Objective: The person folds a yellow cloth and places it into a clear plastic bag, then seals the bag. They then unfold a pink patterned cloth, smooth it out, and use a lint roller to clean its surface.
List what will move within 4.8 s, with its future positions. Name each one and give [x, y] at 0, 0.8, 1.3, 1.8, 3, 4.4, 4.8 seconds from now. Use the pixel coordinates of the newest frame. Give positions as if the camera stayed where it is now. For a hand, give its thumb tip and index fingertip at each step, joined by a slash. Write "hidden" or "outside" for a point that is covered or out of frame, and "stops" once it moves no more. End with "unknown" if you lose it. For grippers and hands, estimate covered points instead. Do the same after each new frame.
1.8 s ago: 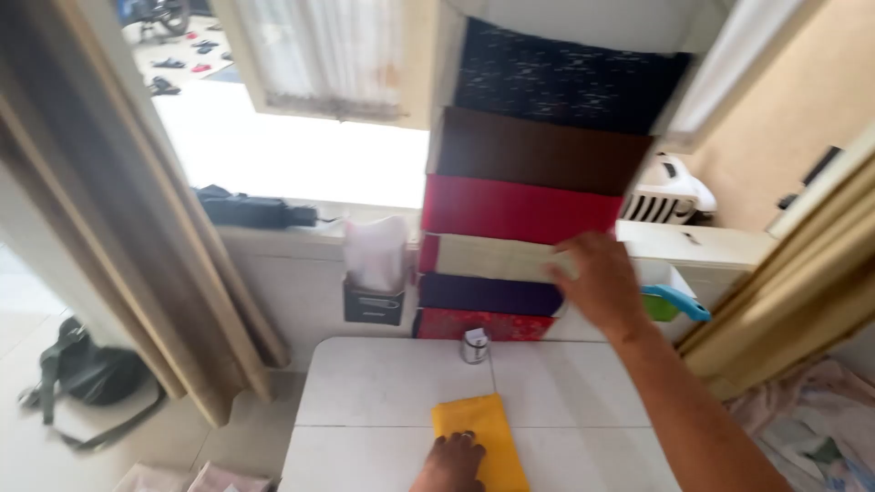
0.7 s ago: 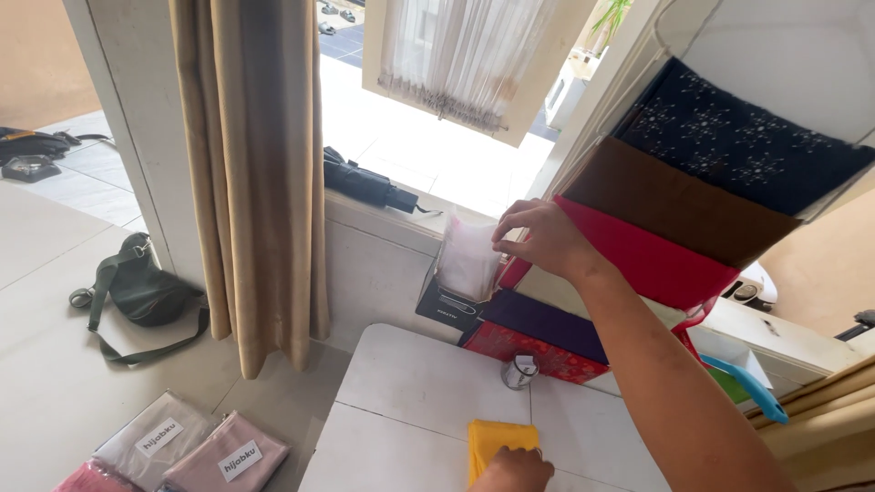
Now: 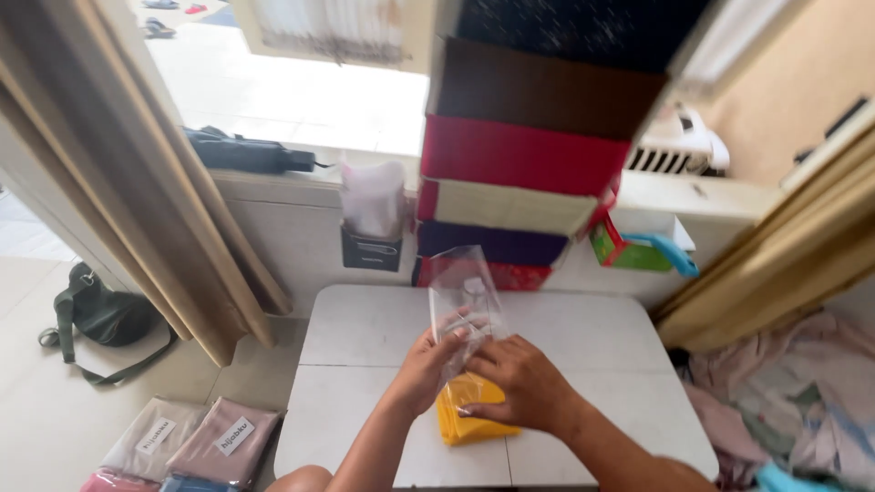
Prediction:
folded yellow cloth: [473, 413] [473, 413] [473, 413] [473, 413] [473, 393] [555, 415] [504, 379]
clear plastic bag: [465, 312] [545, 337] [535, 359] [530, 381] [437, 359] stops
left hand: [460, 333]/[468, 311] [456, 377]/[484, 360] [421, 361]/[435, 341] [488, 379]/[488, 373] [411, 383]/[428, 359] [530, 403]/[527, 387] [504, 363]/[499, 351]
right hand: [460, 410]/[465, 370] [522, 362]/[519, 305] [539, 340]/[531, 331] [524, 378]/[517, 368] [472, 355]/[491, 351] [580, 386]/[563, 368] [551, 391]/[531, 352]

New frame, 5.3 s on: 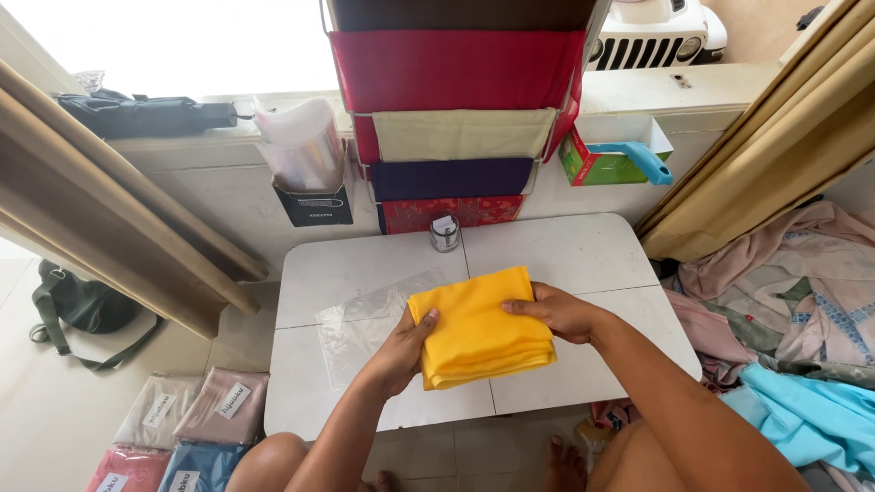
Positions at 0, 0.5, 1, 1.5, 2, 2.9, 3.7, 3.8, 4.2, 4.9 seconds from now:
folded yellow cloth: [480, 328] [473, 323] [472, 308] [466, 297] [459, 298] [505, 308] [523, 345] [522, 343] [523, 338] [506, 345]
clear plastic bag: [372, 325] [372, 325] [372, 325] [372, 325] [372, 325] [392, 324] [411, 330] [409, 332] [416, 333] [429, 319]
left hand: [430, 310]/[432, 307] [432, 326]/[431, 305] [411, 319]/[418, 299] [436, 306]/[426, 292] [421, 305]/[411, 285] [423, 315]/[420, 292] [458, 339]/[459, 334] [456, 341]/[457, 338] [453, 330]/[455, 326] [476, 331]/[477, 324]
right hand: [508, 307]/[502, 301] [514, 319]/[502, 301] [532, 290]/[516, 287] [507, 317]/[501, 298] [508, 312]/[500, 292] [497, 309]/[493, 291] [523, 342]/[507, 328] [522, 342]/[508, 328] [511, 328]/[507, 319] [494, 348]/[493, 327]

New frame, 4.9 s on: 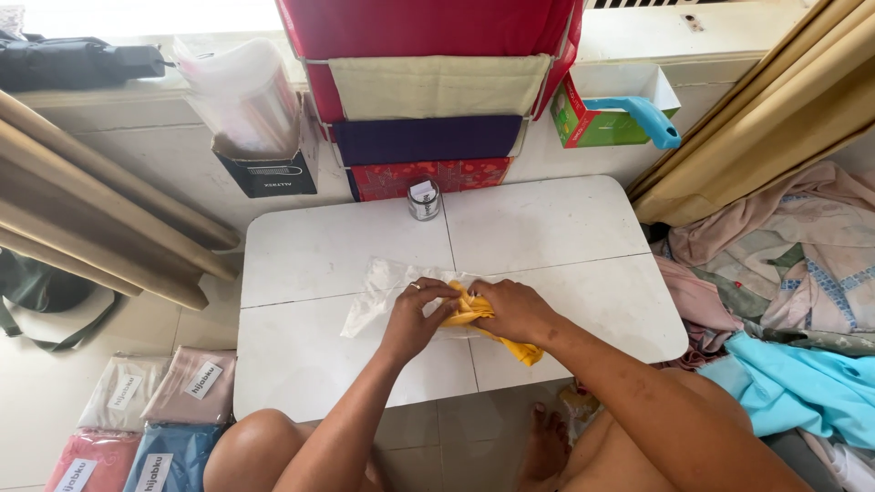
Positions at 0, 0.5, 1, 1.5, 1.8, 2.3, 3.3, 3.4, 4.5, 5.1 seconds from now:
folded yellow cloth: [489, 320] [474, 301] [453, 341] [456, 365] [453, 354] [448, 341] [461, 334] [463, 338] [433, 336] [433, 353]
clear plastic bag: [403, 301] [404, 295] [364, 330] [396, 354] [400, 347] [405, 340] [415, 336] [419, 339] [400, 338] [403, 352]
left hand: [458, 308]/[459, 299] [421, 290]/[367, 273] [397, 346]/[446, 298] [393, 356]/[447, 316] [381, 354]/[433, 316] [377, 339]/[431, 306] [396, 336]/[451, 312] [399, 334]/[451, 313] [377, 313]/[430, 300] [368, 346]/[433, 307]
right hand: [477, 324]/[476, 301] [474, 311]/[462, 271] [443, 368]/[448, 279] [444, 365]/[450, 276] [479, 332]/[461, 273] [458, 342]/[463, 316] [427, 424]/[437, 337] [427, 428]/[424, 332] [461, 363]/[434, 344] [462, 364]/[447, 355]

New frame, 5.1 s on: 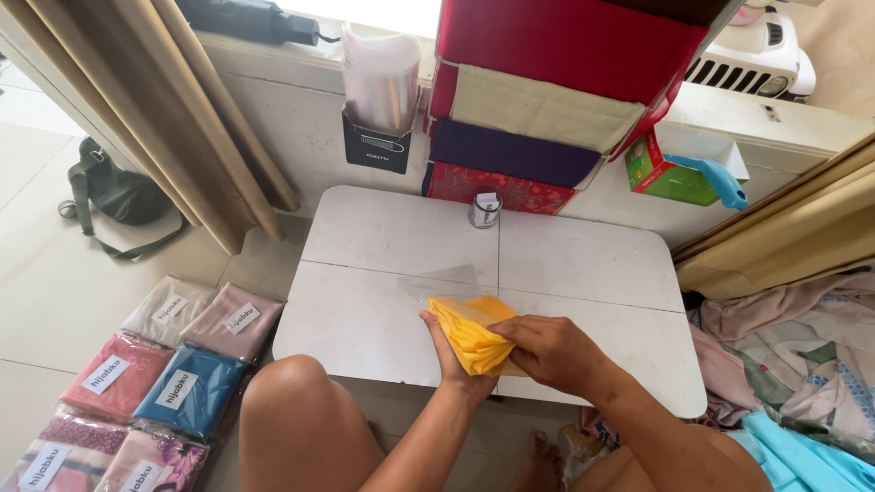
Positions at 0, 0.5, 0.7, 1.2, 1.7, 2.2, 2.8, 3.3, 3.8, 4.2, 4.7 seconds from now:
folded yellow cloth: [474, 332] [462, 330] [466, 328] [465, 326] [468, 322] [465, 322] [530, 329] [546, 290] [530, 264] [517, 267] [511, 277]
clear plastic bag: [461, 314] [453, 315] [455, 314] [455, 311] [462, 311] [458, 313] [515, 334] [545, 311] [526, 279] [514, 276] [510, 274]
left hand: [414, 314]/[477, 298] [408, 303]/[463, 288] [404, 308]/[463, 288] [407, 313]/[459, 290] [413, 310]/[464, 289] [415, 311]/[469, 296] [459, 335]/[434, 275] [523, 308]/[522, 302] [503, 258]/[505, 259] [499, 254]/[499, 257] [497, 242]/[506, 239]
right hand: [505, 343]/[494, 331] [492, 363]/[477, 346] [498, 355]/[484, 339] [489, 365]/[478, 347] [496, 340]/[487, 339] [481, 356]/[483, 337] [553, 329]/[539, 315] [619, 337]/[583, 233] [557, 271]/[551, 264] [546, 262]/[534, 243] [545, 250]/[530, 236]

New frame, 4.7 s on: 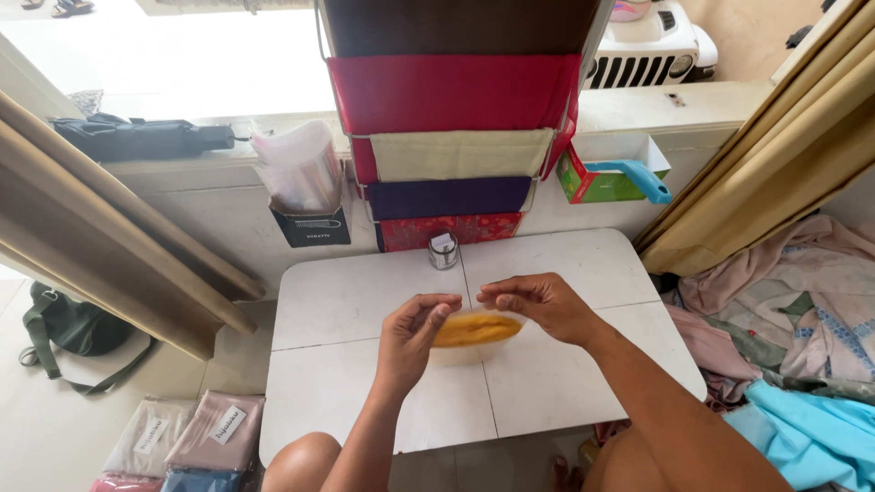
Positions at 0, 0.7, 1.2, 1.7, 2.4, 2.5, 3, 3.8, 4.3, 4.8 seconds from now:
folded yellow cloth: [473, 335] [483, 422] [475, 416] [441, 352] [443, 360] [448, 361] [469, 388] [429, 372] [416, 340] [416, 340]
clear plastic bag: [472, 332] [484, 430] [477, 422] [451, 366] [453, 371] [454, 368] [466, 369] [440, 364] [441, 340] [441, 340]
left hand: [449, 305]/[458, 298] [450, 395]/[446, 356] [451, 385]/[446, 372] [447, 428]/[458, 390] [448, 406]/[449, 402] [444, 387]/[445, 384] [440, 333]/[443, 334] [401, 305]/[363, 281] [466, 358]/[437, 319] [469, 357]/[434, 314]
right hand: [500, 298]/[483, 287] [503, 431]/[476, 397] [505, 393]/[502, 358] [556, 390]/[513, 361] [531, 420]/[503, 387] [522, 427]/[499, 366] [513, 386]/[506, 281] [469, 346]/[479, 347] [465, 275]/[467, 268] [443, 248]/[443, 245]

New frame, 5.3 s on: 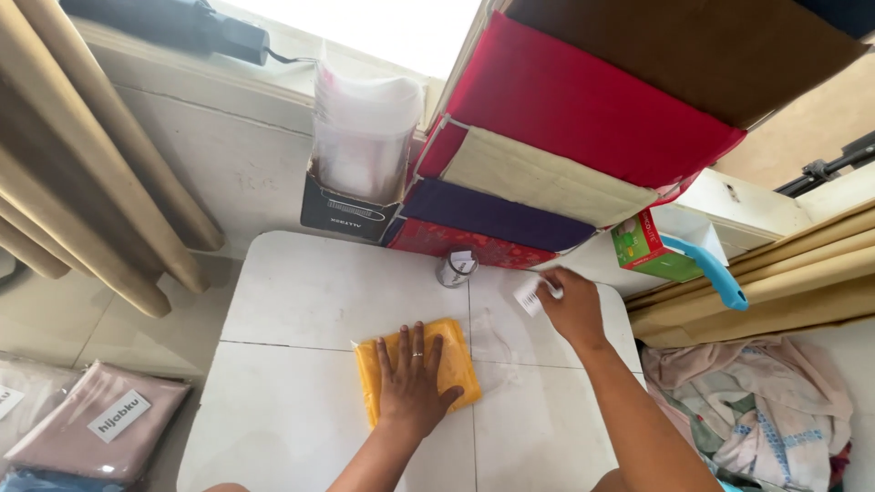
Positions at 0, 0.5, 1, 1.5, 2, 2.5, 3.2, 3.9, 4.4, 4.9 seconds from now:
white hijabku label card: [533, 294] [505, 337] [496, 355] [487, 358] [480, 363] [478, 350] [469, 343] [462, 343] [453, 345] [451, 344]
left hand: [459, 389]/[433, 336] [466, 368]/[431, 323] [454, 358]/[426, 321] [437, 352]/[427, 321] [427, 351]/[435, 328] [435, 362]/[448, 341] [427, 352]/[446, 328] [428, 357]/[445, 327] [429, 357]/[444, 324] [430, 354]/[436, 315]
right hand: [542, 289]/[542, 276] [512, 327]/[505, 319] [494, 356]/[507, 329] [487, 344]/[483, 335] [473, 363]/[470, 343] [476, 351]/[475, 334] [473, 349]/[468, 332] [469, 348]/[464, 327] stops

